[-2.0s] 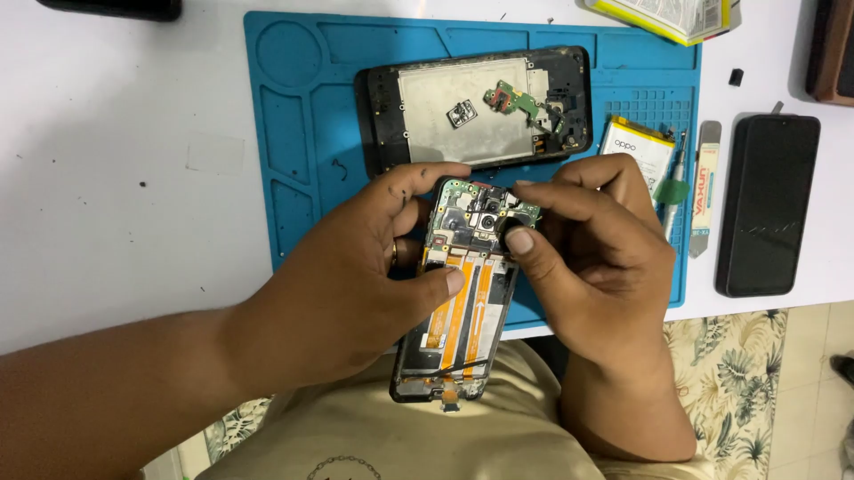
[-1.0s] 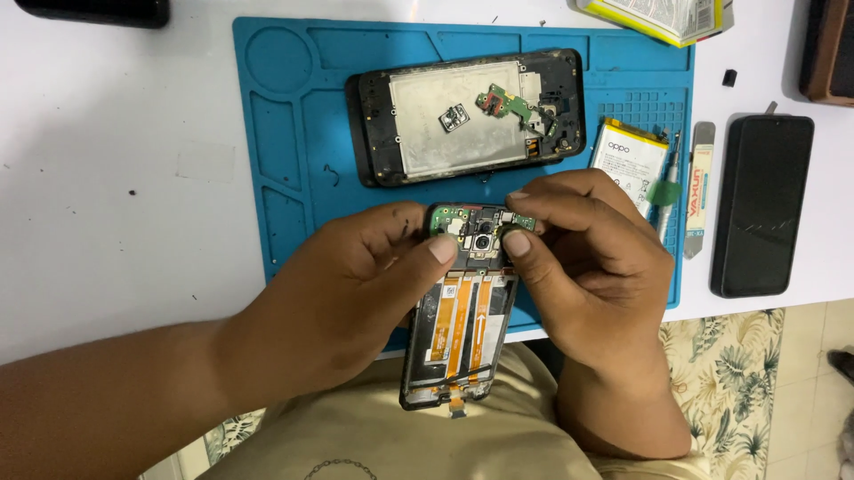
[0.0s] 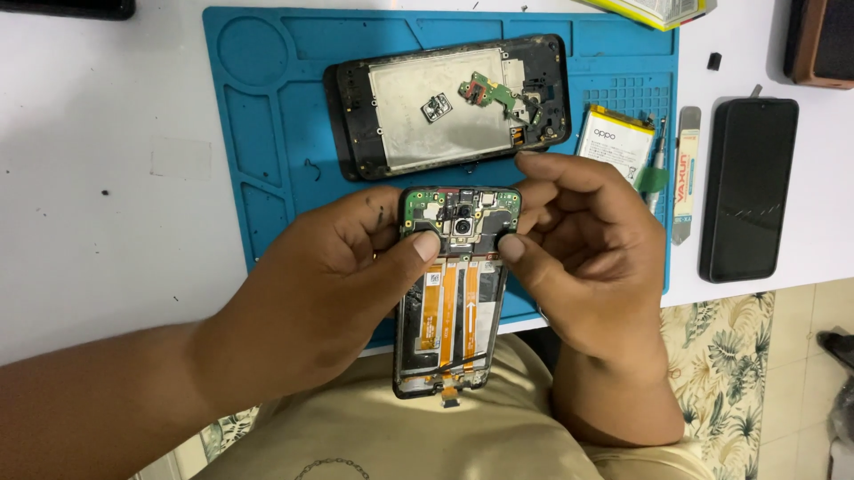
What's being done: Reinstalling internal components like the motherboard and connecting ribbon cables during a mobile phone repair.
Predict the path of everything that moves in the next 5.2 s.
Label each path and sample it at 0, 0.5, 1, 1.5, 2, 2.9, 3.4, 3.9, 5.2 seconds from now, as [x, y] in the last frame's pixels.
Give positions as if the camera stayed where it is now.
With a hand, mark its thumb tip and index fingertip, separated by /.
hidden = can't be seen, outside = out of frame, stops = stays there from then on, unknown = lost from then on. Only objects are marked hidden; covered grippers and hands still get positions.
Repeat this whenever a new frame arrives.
open phone frame with motherboard and orange ribbon cables: [451, 296] [453, 291] [450, 283] [447, 272] [446, 275] [445, 290] [439, 294] [442, 317] [442, 314]
left hand: [433, 241]/[462, 219] [429, 229]/[459, 216] [407, 210]/[430, 232] [403, 201]/[425, 201] [407, 209]/[426, 214] [437, 243]/[444, 217] [441, 245]/[436, 232] [449, 268]/[457, 227] [438, 256]/[437, 242]
right hand: [506, 236]/[529, 165] [543, 216]/[536, 186] [555, 212]/[551, 210] [557, 217]/[551, 218] [510, 236]/[547, 167] [490, 243]/[520, 217] [490, 251]/[515, 208] [481, 273]/[507, 210] [495, 256]/[498, 241]

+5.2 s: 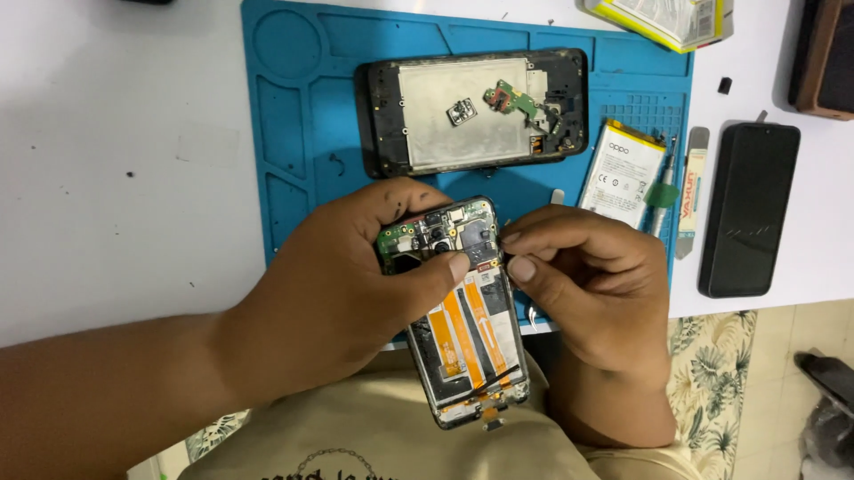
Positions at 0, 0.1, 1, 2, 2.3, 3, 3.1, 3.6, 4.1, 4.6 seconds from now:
right hand: [513, 261]/[516, 247] [511, 263]/[513, 248] [509, 262]/[514, 248] [499, 254]/[504, 242] [500, 254]/[506, 245] [500, 249]/[508, 246] [498, 251]/[508, 246] [510, 255]/[517, 238] [507, 261]/[517, 242] [506, 262]/[516, 244]

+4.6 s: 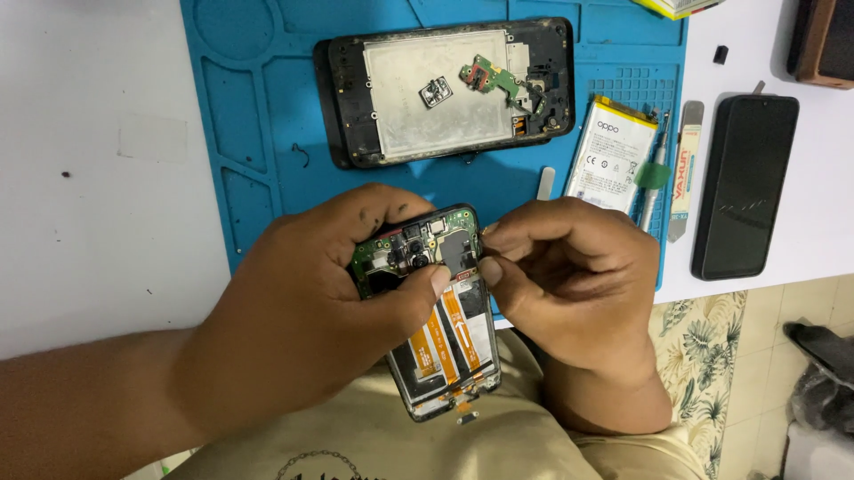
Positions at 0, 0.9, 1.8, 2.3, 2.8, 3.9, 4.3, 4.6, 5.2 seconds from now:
open phone frame with motherboard and orange ribbon cables: [434, 315] [435, 315] [433, 324] [432, 330] [418, 351] [413, 341] [412, 345] [410, 343] [403, 349]
left hand: [436, 273]/[439, 240] [440, 282]/[444, 265] [437, 291]/[444, 263] [446, 286]/[461, 268] [428, 290]/[412, 315] [426, 291]/[426, 282] [424, 289]/[426, 284] [423, 281]/[416, 295] [407, 286]/[396, 300]
right hand: [486, 256]/[495, 237] [480, 250]/[498, 240] [481, 251]/[492, 238] [484, 256]/[498, 233] [459, 286]/[454, 247] [446, 270]/[449, 244] [446, 271]/[449, 246] [446, 268]/[447, 247] [438, 272]/[441, 256]

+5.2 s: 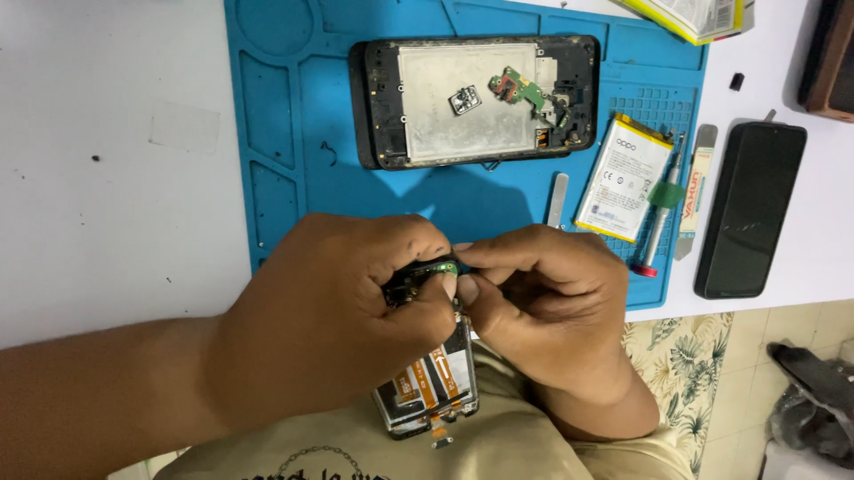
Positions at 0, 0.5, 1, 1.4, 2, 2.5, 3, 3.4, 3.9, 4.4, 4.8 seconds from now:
open phone frame with motherboard and orange ribbon cables: [422, 349] [435, 337] [420, 326] [433, 287] [459, 253] [503, 237] [458, 292] [453, 274] [447, 253] [425, 275] [410, 268]
left hand: [429, 287]/[417, 300] [427, 250]/[420, 285] [423, 220]/[410, 260] [422, 199]/[430, 230] [402, 160]/[405, 178] [411, 198]/[429, 197] [461, 255]/[463, 272] [448, 240]/[461, 204] [432, 204]/[433, 183] [360, 356]/[400, 217] [351, 327]/[369, 230]
right hand: [458, 276]/[464, 260] [482, 259]/[470, 224] [433, 387]/[476, 234] [411, 363]/[486, 231] [557, 301]/[560, 220] [631, 257]/[667, 173] [566, 252]/[584, 181] [487, 381]/[563, 218] [438, 352]/[535, 219] [479, 335]/[487, 195] [477, 334]/[503, 236]

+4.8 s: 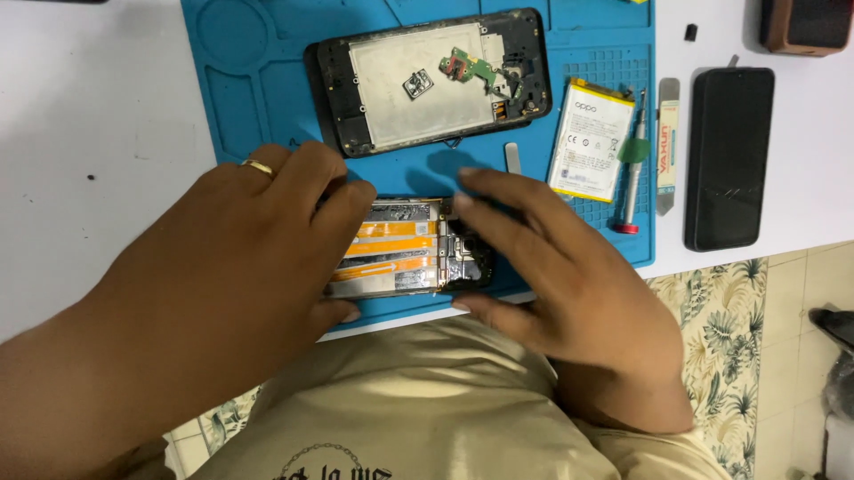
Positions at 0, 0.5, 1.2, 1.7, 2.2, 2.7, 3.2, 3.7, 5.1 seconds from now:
open phone frame with motherboard and orange ribbon cables: [383, 247] [388, 248] [400, 234] [395, 237] [393, 228] [390, 228] [400, 224] stops
left hand: [340, 313]/[342, 217] [350, 310]/[350, 212] [368, 315]/[362, 202] [367, 317]/[369, 202] [367, 304]/[367, 185] [379, 302]/[383, 182] [406, 273]/[431, 234] [411, 273]/[432, 228] [407, 287]/[440, 215]
right hand: [453, 301]/[458, 200] [439, 308]/[456, 267] [436, 295]/[451, 254] [432, 288]/[455, 258] [449, 284]/[461, 241] [435, 289]/[446, 243] [447, 289]/[459, 252] [432, 281]/[446, 230] [485, 262]/[495, 220]

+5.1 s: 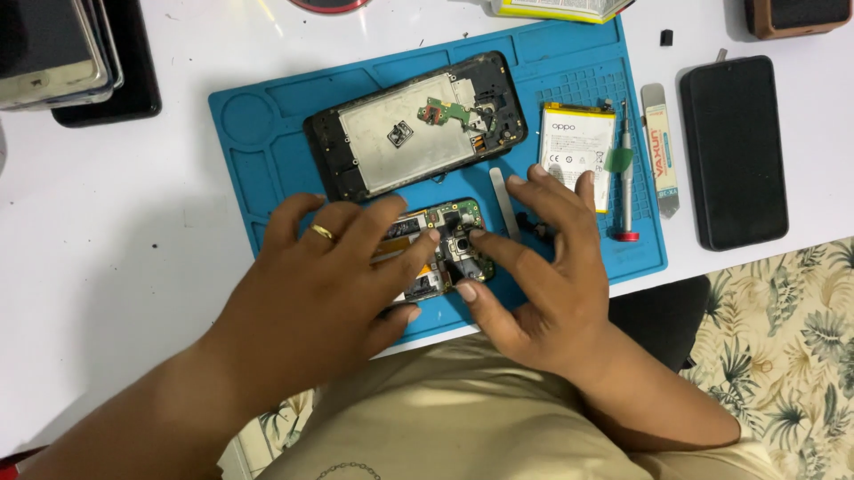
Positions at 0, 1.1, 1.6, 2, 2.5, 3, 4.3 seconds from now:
open phone frame with motherboard and orange ribbon cables: [392, 257] [388, 259] [384, 258] [394, 284] [389, 234] [380, 230] [379, 277]
left hand: [408, 310]/[426, 242] [415, 296]/[422, 259] [411, 289]/[424, 259] [423, 330]/[418, 222] [423, 271]/[317, 177] [426, 275]/[302, 169] [349, 353]/[283, 256]
right hand: [466, 281]/[474, 242] [529, 262]/[517, 242] [528, 264]/[520, 243] [539, 279]/[535, 250] [398, 383]/[397, 298] [420, 348]/[408, 316] [460, 302]/[445, 191]

